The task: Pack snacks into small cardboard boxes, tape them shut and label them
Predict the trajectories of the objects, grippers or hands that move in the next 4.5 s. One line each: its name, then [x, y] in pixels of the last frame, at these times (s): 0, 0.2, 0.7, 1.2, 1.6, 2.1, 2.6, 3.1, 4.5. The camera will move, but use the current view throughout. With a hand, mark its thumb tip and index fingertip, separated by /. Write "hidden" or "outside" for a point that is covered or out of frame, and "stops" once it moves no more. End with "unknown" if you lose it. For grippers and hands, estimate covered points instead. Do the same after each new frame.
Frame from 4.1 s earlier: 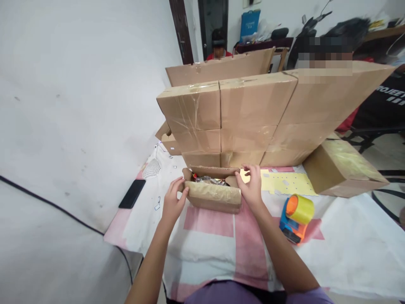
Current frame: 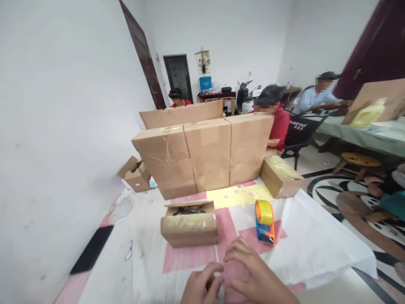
left hand: [221, 281]/[224, 277] [217, 280]/[220, 272] [170, 225]/[166, 204] [170, 232]/[158, 213] [170, 234]/[171, 222] [170, 239]/[164, 227] [170, 242]/[168, 237] [170, 242]/[170, 242] [170, 242]/[170, 241]
right hand: [230, 275]/[229, 264] [219, 267]/[221, 275] [200, 234]/[202, 243] [169, 211]/[171, 216] [168, 210]/[178, 201] [164, 207]/[171, 210] [216, 188]/[220, 192] [234, 194]/[234, 192] [238, 190]/[240, 189]

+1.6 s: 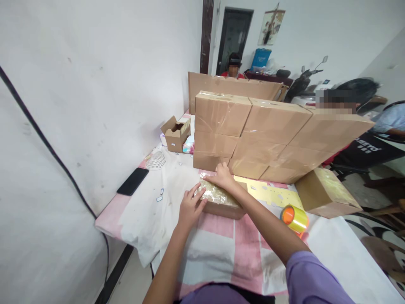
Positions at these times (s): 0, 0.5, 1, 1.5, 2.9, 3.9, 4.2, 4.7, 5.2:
small taped cardboard box: [221, 199] [220, 195] [219, 193] stops
small white label: hidden hidden hidden hidden [274, 185] [247, 198] stops
left hand: [205, 199]/[206, 188] [201, 202]/[197, 190] [199, 203]/[196, 198] [198, 203]/[196, 203] stops
right hand: [204, 178]/[213, 173] [201, 173]/[205, 178] [253, 176]/[255, 181] [263, 188]/[263, 187] [268, 187]/[270, 186] [249, 203]/[247, 201] [249, 202]/[247, 201] [248, 202]/[246, 200] [246, 208]/[244, 200]

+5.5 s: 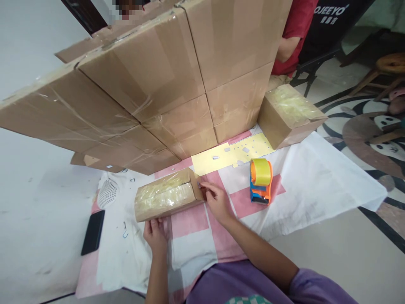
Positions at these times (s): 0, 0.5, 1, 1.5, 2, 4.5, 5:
small taped cardboard box: [170, 196] [168, 197] [167, 197] [166, 197] [167, 196] [283, 130] [283, 130]
small cardboard box with notched flaps: [90, 161] [90, 161] [90, 161] [90, 161] [90, 161] [90, 161] [78, 183]
left hand: [154, 217]/[158, 220] [152, 217]/[156, 221] [151, 217]/[154, 220] [149, 217]/[153, 219] [150, 218]/[154, 220] [140, 213]/[141, 203] unknown

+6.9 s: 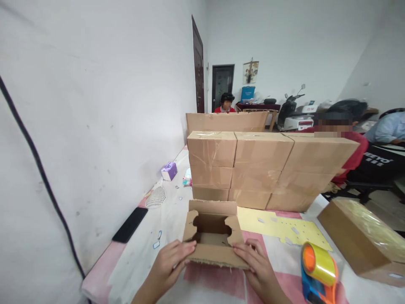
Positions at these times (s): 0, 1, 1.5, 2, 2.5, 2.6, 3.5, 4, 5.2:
blue and orange tape dispenser: [318, 273] [318, 273] [318, 273] [318, 273] [318, 273] [318, 273] [318, 273] [318, 273] [307, 265]
small cardboard box with notched flaps: [213, 235] [216, 239] [216, 239] [216, 239] [218, 242] [213, 238] [212, 235] [215, 244] [217, 243]
purple packet: [169, 171] [169, 171] [170, 174] [171, 177] [228, 220] [225, 225] [200, 242] [207, 245] hidden
left hand: [187, 258]/[197, 249] [167, 182]/[160, 178] unknown

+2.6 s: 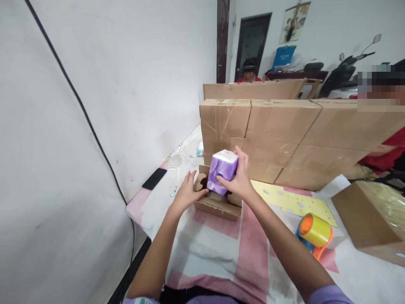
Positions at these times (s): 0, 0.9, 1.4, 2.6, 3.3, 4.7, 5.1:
blue and orange tape dispenser: [314, 235] [314, 235] [314, 235] [303, 233] [291, 220] [281, 217] [281, 216]
small cardboard box with notched flaps: [218, 198] [218, 196] [220, 201] [220, 200] [221, 202] [228, 206] [228, 206]
purple packet: [222, 172] [205, 193] [210, 197] hidden hidden hidden hidden
left hand: [209, 193]/[201, 173] [192, 186]/[193, 190] [183, 209]/[197, 188] [228, 216]/[228, 196] [237, 214]/[229, 189] [279, 273]/[274, 285] [279, 272]/[273, 284]
right hand: [217, 178]/[234, 148] [212, 196]/[214, 203] [238, 201]/[234, 189] [324, 231]/[333, 237] [296, 219]/[296, 216] [328, 217]/[317, 231] [331, 221]/[308, 225]

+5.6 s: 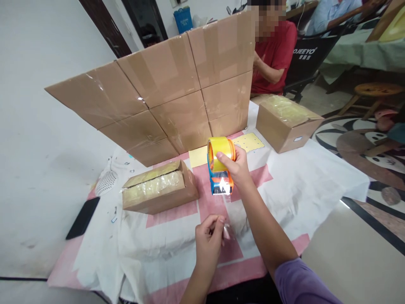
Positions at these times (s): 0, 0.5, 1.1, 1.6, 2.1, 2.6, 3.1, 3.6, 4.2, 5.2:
blue and orange tape dispenser: [221, 165] [221, 165] [221, 166] [221, 164] [224, 167] [228, 169] [214, 198] [247, 164] [228, 171] [228, 171]
strip of clear tape: [223, 213] [224, 213] [224, 214] [224, 210] [226, 206] [225, 209] [190, 208] [151, 207] [168, 202] [162, 178]
left hand: [223, 215]/[227, 226] [224, 215]/[228, 227] [224, 215]/[228, 227] [226, 216]/[230, 228] [229, 218]/[230, 228] [227, 213]/[229, 220] [193, 218]/[199, 219] [143, 199]/[147, 199] [156, 191]/[166, 194] [168, 194]/[164, 175]
right hand: [216, 152]/[220, 155] [218, 152]/[221, 156] [217, 152]/[219, 157] [213, 154]/[218, 153] [216, 156]/[219, 153] [221, 151]/[225, 150] [223, 158]/[215, 174] [247, 138]/[241, 148] [216, 158]/[220, 153] [159, 173]/[169, 174]

